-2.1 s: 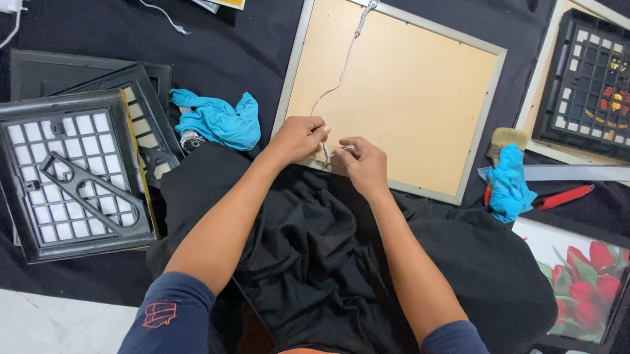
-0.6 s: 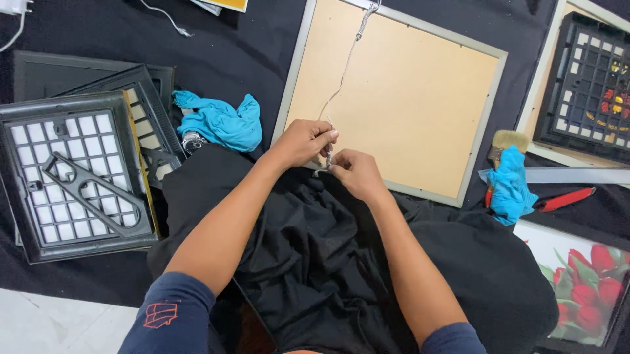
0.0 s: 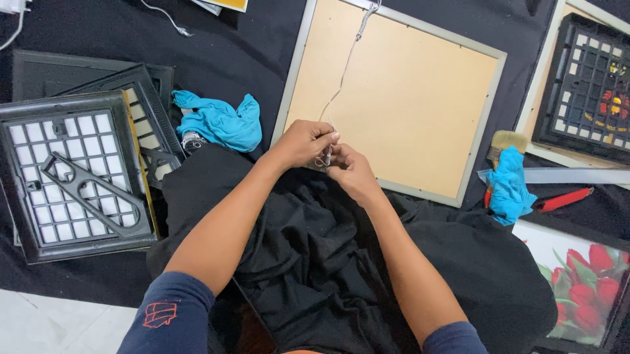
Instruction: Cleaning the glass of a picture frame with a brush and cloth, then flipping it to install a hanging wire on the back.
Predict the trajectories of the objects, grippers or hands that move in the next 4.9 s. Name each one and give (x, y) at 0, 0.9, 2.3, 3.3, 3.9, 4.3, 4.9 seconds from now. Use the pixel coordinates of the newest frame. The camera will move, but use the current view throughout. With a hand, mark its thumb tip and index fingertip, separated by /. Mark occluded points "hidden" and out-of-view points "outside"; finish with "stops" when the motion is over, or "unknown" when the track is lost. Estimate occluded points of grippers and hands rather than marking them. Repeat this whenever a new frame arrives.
right hand: (325, 169)/(322, 155) (317, 175)/(331, 163) (342, 155)/(340, 152) (331, 171)/(327, 162) (336, 163)/(337, 163) (355, 153)/(350, 157) (321, 170)/(328, 167)

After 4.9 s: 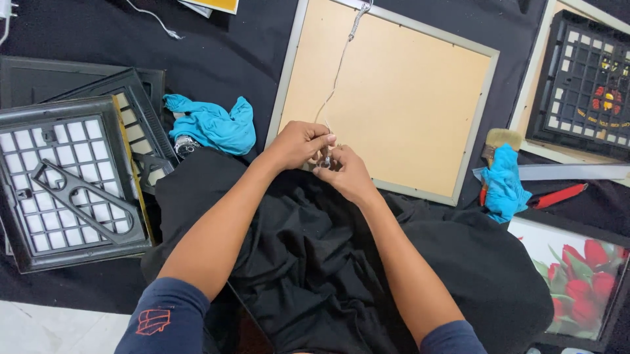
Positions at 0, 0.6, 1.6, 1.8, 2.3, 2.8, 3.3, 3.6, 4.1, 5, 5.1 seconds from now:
left hand: (333, 136)/(332, 148) (328, 131)/(328, 146) (328, 131)/(326, 146) (328, 131)/(326, 145) (329, 130)/(326, 143) (327, 151)/(320, 153) (326, 147)/(321, 151) (329, 149)/(323, 152) (330, 156)/(324, 157) (332, 143)/(325, 150) (334, 145)/(326, 150)
right hand: (317, 171)/(324, 168) (342, 157)/(339, 159) (345, 157)/(352, 149) (330, 160)/(326, 151) (316, 166)/(320, 164) (325, 157)/(327, 159) (344, 163)/(342, 166) (348, 139)/(346, 142) (321, 166)/(319, 159) (357, 151)/(350, 146) (362, 143)/(357, 139)

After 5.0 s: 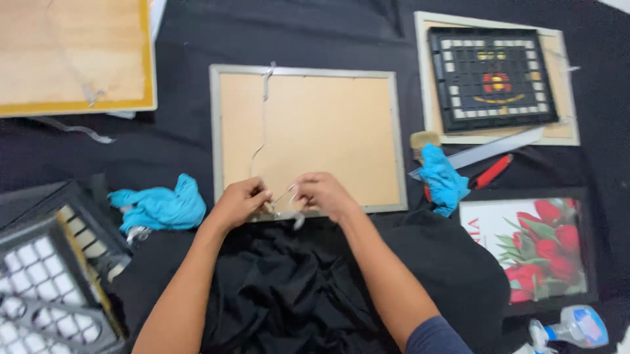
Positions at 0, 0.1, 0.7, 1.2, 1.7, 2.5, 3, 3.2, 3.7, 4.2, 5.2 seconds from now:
left hand: (270, 193)/(266, 200) (272, 193)/(267, 200) (269, 193)/(267, 196) (271, 195)/(270, 200) (267, 194)/(268, 199) (265, 191)/(264, 194) (266, 190)/(268, 195) (264, 190)/(265, 195) (264, 189)/(267, 195) (264, 189)/(266, 193) (261, 182)/(264, 188)
right hand: (296, 192)/(291, 188) (298, 183)/(296, 181) (267, 218)/(268, 211) (277, 206)/(276, 208) (297, 178)/(294, 186) (267, 213)/(269, 210) (278, 208)/(277, 203) (278, 205)/(276, 205) (292, 196)/(288, 201) (285, 179)/(303, 157) (272, 207)/(272, 208)

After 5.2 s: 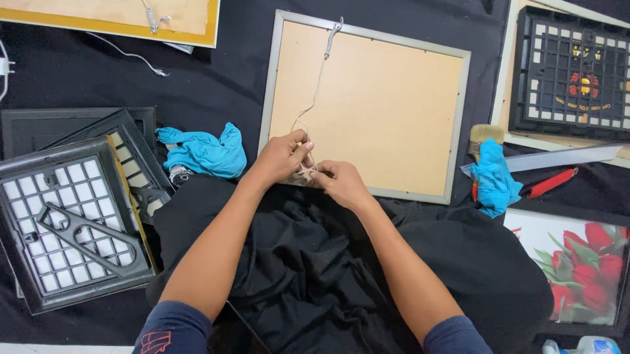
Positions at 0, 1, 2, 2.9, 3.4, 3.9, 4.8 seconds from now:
silver picture frame with tan backing: (363, 108) (363, 108) (363, 108) (363, 108) (354, 141) stops
white hanging wire: (312, 106) (309, 110) (287, 138) (290, 164) (290, 164) (290, 164) (309, 58)
left hand: (309, 145)/(310, 151) (311, 131)/(306, 144) (247, 156)/(243, 156) (272, 162)/(252, 149) (272, 178)/(242, 165) (285, 150)/(259, 140) (306, 70)/(309, 75)
right hand: (314, 173)/(312, 173) (430, 116)/(425, 130) (428, 189)/(421, 188) (448, 172)/(457, 175) (438, 188)/(455, 188) (430, 175)/(445, 190) (333, 81)/(335, 66)

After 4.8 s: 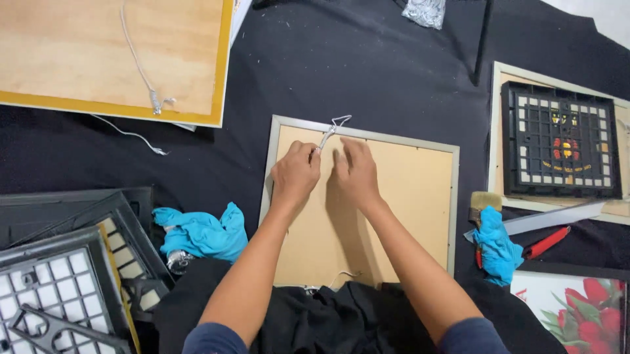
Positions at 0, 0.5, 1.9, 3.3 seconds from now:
white hanging wire: (322, 146) (321, 139) (331, 133) (328, 131)
left hand: (316, 150)/(317, 152) (321, 151)/(318, 144) (340, 152)/(334, 143) (322, 162)/(318, 130)
right hand: (340, 156)/(341, 141) (338, 133)/(340, 137) (339, 135)/(335, 142) (332, 137)/(336, 141)

